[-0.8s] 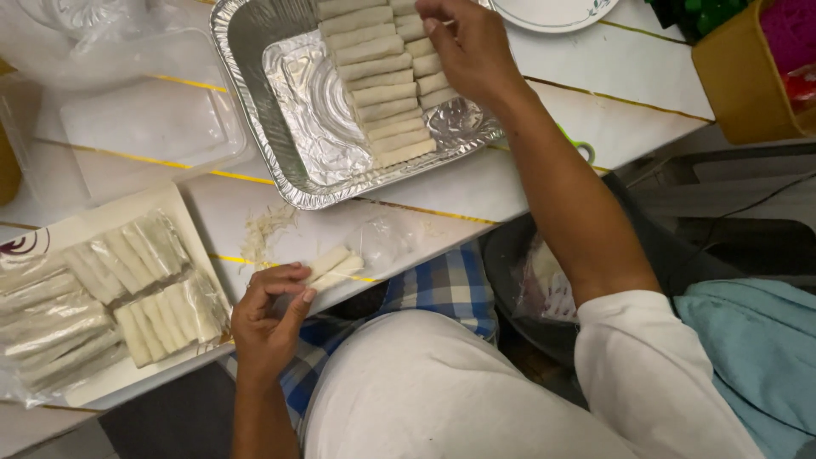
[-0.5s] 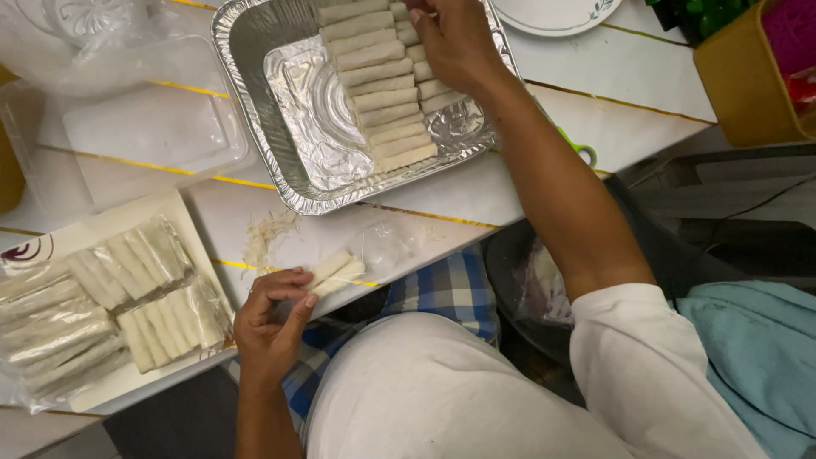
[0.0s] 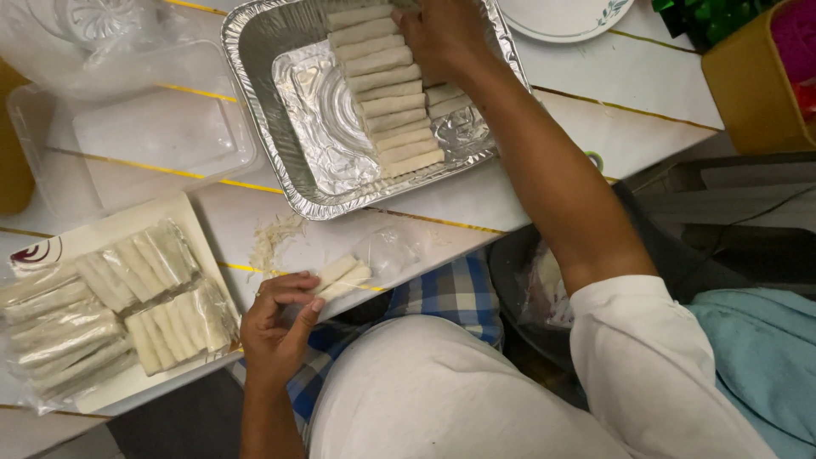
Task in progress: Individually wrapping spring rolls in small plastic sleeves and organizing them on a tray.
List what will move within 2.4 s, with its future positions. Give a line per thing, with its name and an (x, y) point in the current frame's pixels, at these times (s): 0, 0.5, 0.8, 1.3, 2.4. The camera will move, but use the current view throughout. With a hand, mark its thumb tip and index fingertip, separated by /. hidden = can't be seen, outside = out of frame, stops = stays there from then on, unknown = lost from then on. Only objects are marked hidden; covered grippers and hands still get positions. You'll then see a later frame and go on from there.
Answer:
right hand: (398, 12)/(411, 26) (399, 21)/(396, 11) (455, 84)/(445, 61) (416, 127)/(418, 91) (402, 139)/(414, 118)

